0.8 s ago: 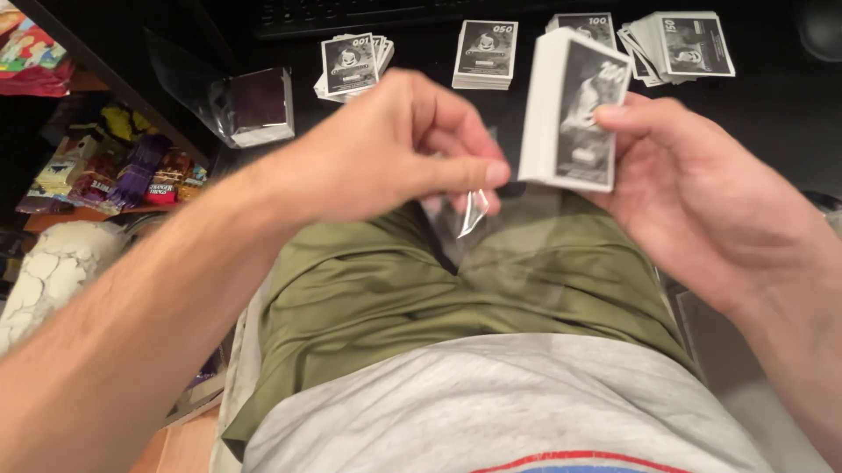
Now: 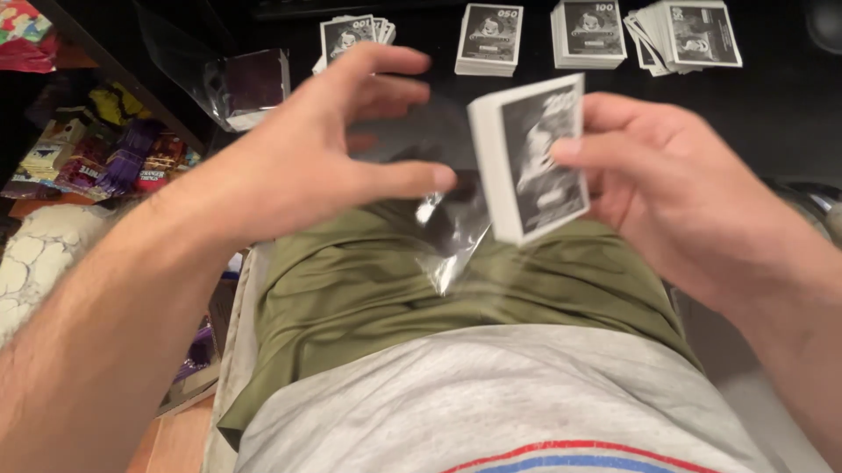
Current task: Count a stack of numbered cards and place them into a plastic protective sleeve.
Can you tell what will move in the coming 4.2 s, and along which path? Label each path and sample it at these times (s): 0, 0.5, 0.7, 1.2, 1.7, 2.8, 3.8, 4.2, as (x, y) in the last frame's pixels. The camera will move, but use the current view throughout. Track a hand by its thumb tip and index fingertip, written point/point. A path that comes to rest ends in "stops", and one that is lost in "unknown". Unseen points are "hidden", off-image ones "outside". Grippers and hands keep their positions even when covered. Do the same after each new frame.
stack of black-and-white cards numbered 200: (531, 159) (515, 175) (540, 138) (512, 182) (605, 90) (557, 118) (530, 145) (523, 158)
clear plastic sleeve: (441, 210) (426, 253) (397, 265) (429, 281) (447, 215) (466, 195) (468, 191) (452, 185)
left hand: (445, 184)/(427, 74) (456, 194)/(459, 187) (434, 191)/(449, 168) (478, 201)/(466, 217) (479, 186)/(470, 122) (509, 187)/(474, 133) (487, 125)/(484, 144) (486, 115)/(473, 124)
right hand: (549, 153)/(506, 126) (534, 171)/(492, 150) (563, 127)/(514, 113) (532, 177)/(495, 149) (617, 93)/(596, 67) (569, 117)/(564, 89) (541, 142)/(524, 115) (532, 155)/(514, 125)

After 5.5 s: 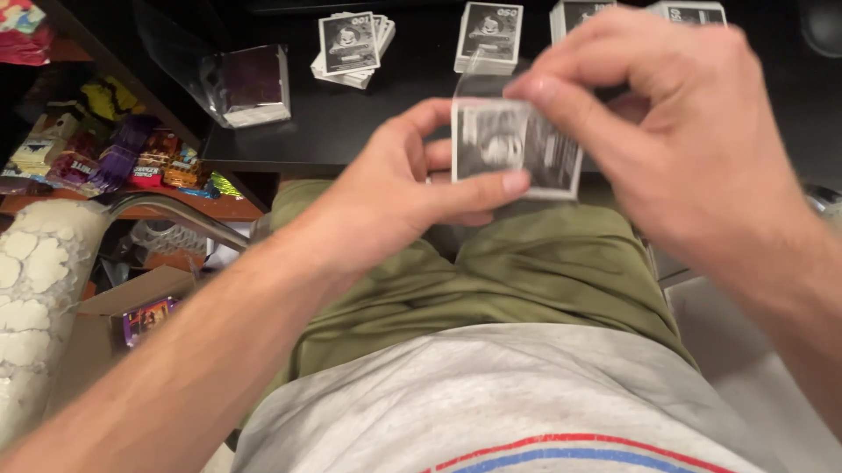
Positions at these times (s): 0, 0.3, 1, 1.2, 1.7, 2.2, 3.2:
stack of black-and-white cards numbered 200: (516, 148) (496, 74) (490, 112) (496, 107) (502, 124) (495, 133) (483, 126)
clear plastic sleeve: (510, 135) (499, 80) (489, 75) (499, 62) (509, 79) (494, 87) (483, 124)
left hand: (515, 180)/(501, 115) (497, 149)/(479, 86) (484, 127)/(464, 88) (482, 132)/(464, 83) (481, 79)/(499, 98) (472, 85)/(445, 132) (463, 142)/(458, 124)

